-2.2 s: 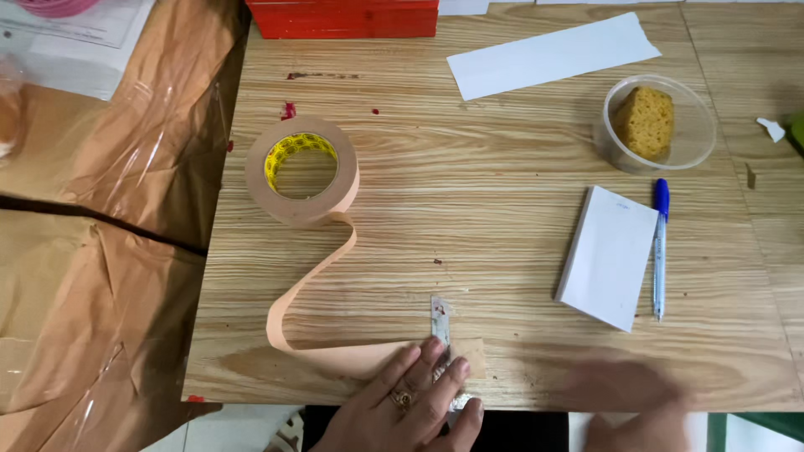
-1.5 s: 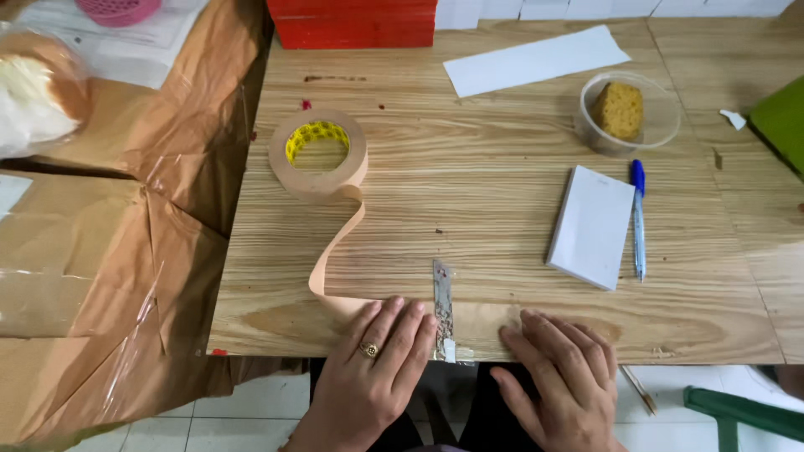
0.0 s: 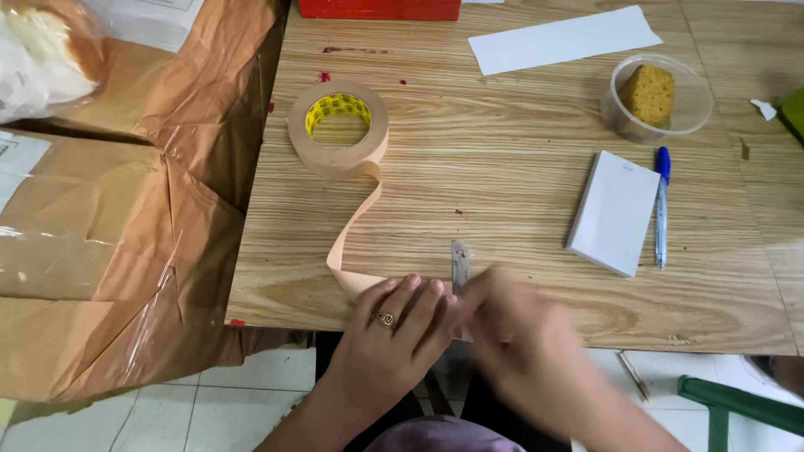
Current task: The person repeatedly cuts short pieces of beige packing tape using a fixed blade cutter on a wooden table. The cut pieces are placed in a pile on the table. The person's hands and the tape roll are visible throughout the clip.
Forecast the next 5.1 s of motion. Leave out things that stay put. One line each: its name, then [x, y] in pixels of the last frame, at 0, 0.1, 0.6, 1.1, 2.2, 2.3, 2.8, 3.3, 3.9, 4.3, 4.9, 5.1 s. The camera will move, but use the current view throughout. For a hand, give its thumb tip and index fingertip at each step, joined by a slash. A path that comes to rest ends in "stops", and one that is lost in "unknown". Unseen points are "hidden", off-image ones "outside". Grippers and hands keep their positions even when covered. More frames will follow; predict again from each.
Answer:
left hand: [441, 320]/[451, 304] [445, 318]/[446, 305] [488, 349]/[493, 324] [444, 314]/[454, 294] [448, 313]/[461, 297] [451, 315]/[462, 296] [438, 299]/[445, 311] [447, 328]/[446, 306] [448, 340]/[447, 303] [448, 332]/[448, 296] [439, 323]/[444, 299] [434, 330]/[447, 302]
right hand: [465, 315]/[461, 318] [446, 356]/[446, 362] [493, 349]/[492, 315] [519, 333]/[525, 312] [522, 330]/[530, 314] [523, 330]/[529, 314] [517, 324]/[522, 316] [511, 303]/[553, 325] [499, 317]/[524, 318] [495, 315]/[514, 310] [503, 303]/[509, 292] [506, 296]/[507, 268]

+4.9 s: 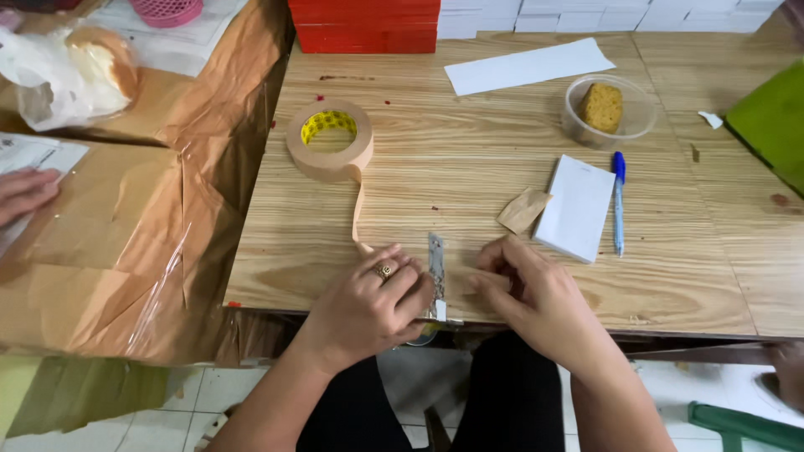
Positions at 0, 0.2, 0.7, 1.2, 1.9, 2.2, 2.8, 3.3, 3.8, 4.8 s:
beige tape roll: [330, 138] [330, 138] [330, 138] [330, 138] [327, 148] [339, 164] [354, 178] [322, 160] stops
short beige tape piece: hidden [488, 270] [490, 221] [494, 209] stops
left hand: [422, 306]/[425, 281] [418, 313]/[427, 282] [442, 326]/[425, 281] [445, 318]/[445, 271] [295, 209]/[335, 208] [303, 241]/[331, 247] [315, 206]/[320, 222] [321, 199]/[338, 146] [277, 221]/[301, 224] [413, 309]/[431, 285]
right hand: [477, 282]/[483, 273] [480, 275]/[479, 250] [502, 199]/[512, 179] [450, 328]/[468, 292] [454, 327]/[474, 288] [459, 323]/[476, 288] [462, 320]/[475, 287] [464, 321]/[475, 290] [474, 322]/[487, 296] [483, 324]/[504, 297]

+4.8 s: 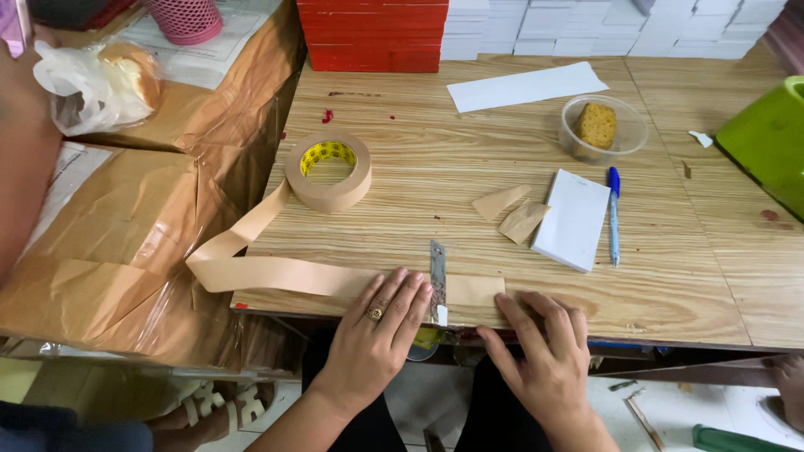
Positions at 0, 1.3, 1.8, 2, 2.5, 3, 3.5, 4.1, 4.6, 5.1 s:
short beige tape piece: hidden [490, 288] [508, 213] [485, 199] stops
left hand: [413, 310]/[431, 286] [419, 303]/[430, 290] [420, 306]/[432, 286] [429, 315]/[451, 292] [414, 308]/[434, 282] stops
right hand: [482, 325]/[502, 299] [470, 288]/[486, 277] [498, 206]/[505, 183] [512, 288]/[476, 268] [536, 319]/[496, 296] [538, 318]/[502, 296] [530, 302]/[505, 283] [489, 271]/[499, 259] [482, 289]/[493, 272] [452, 287]/[459, 288]

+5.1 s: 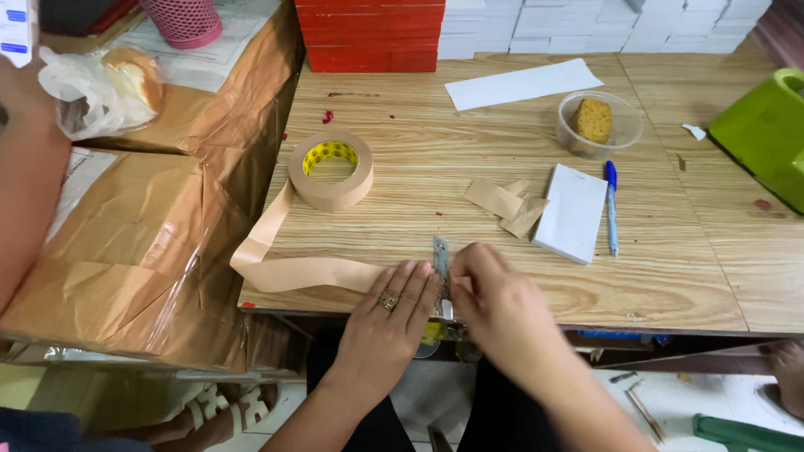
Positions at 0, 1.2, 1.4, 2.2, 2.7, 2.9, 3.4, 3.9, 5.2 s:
short beige tape piece: [462, 284] [508, 210] [508, 210] [508, 210] [508, 210] [508, 210] hidden hidden hidden
short beige tape piece: hidden hidden hidden hidden hidden hidden [489, 249] [499, 218] [499, 218]
left hand: [415, 304]/[438, 278] [406, 307]/[431, 278] [411, 305]/[433, 278] [415, 306]/[434, 276] [414, 308]/[435, 279] [412, 308]/[435, 280] [412, 301]/[434, 279] [434, 317]/[439, 279] [413, 304]/[432, 281]
right hand: [455, 284]/[462, 284] [508, 274]/[505, 269] [487, 279]/[501, 264] [492, 282]/[500, 264] [488, 279]/[498, 268] [476, 291]/[498, 288] [486, 237]/[486, 227] [474, 276]/[470, 229] [460, 281]/[479, 260]

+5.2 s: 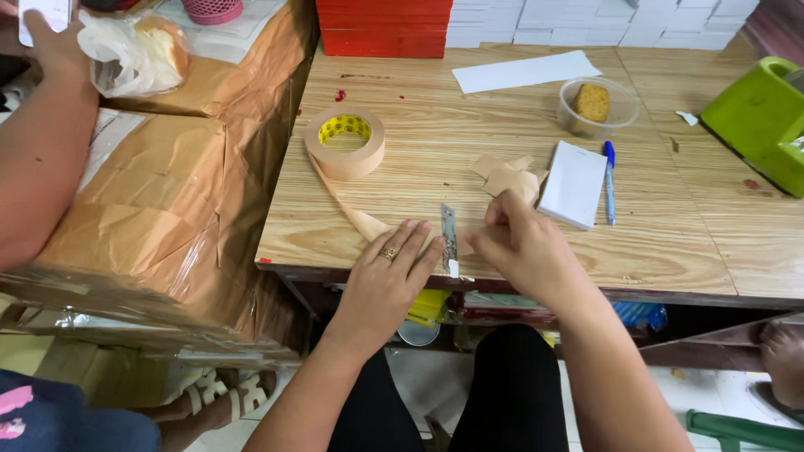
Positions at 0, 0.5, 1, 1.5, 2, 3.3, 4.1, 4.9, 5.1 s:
short beige tape piece: [477, 241] [508, 187] [512, 178] [512, 178] [512, 178] hidden hidden hidden hidden
short beige tape piece: hidden hidden hidden hidden hidden hidden hidden [471, 249] [507, 247]
left hand: [426, 265]/[444, 242] [426, 261]/[444, 242] [443, 296]/[425, 227] [425, 298]/[422, 249] [413, 270]/[445, 239] [427, 269]/[447, 239] [432, 282]/[443, 244] [426, 265]/[444, 243] [426, 265]/[443, 242]
right hand: [470, 244]/[487, 226] [518, 188]/[536, 151] [476, 233]/[493, 206] [483, 241]/[505, 211] [494, 247]/[510, 216] [518, 194]/[539, 145] [502, 242]/[514, 207] [468, 253]/[469, 249] [490, 245]/[469, 235]

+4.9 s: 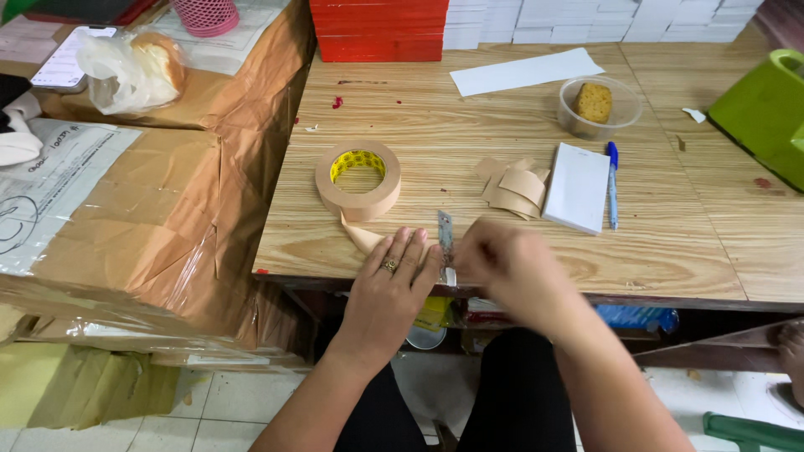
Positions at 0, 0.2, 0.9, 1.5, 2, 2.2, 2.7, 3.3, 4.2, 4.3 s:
beige tape roll: [358, 177] [358, 177] [358, 177] [336, 142] [356, 156] stops
short beige tape piece: [467, 256] [502, 255] [517, 182] stops
left hand: [423, 272]/[439, 250] [423, 273]/[438, 249] [440, 310]/[413, 236] [386, 209]/[372, 195] [374, 230]/[360, 197] [416, 257]/[428, 232] [450, 292]/[438, 254] [434, 281]/[435, 257] [432, 273]/[436, 259] [433, 272]/[435, 261]
right hand: [464, 260]/[465, 256] [484, 253]/[463, 243] [493, 243]/[508, 215] [503, 241]/[519, 217] [502, 244]/[518, 217] [501, 244]/[518, 217] [508, 245]/[525, 217] [504, 247]/[524, 219] [471, 250]/[478, 234] [454, 258]/[454, 245]

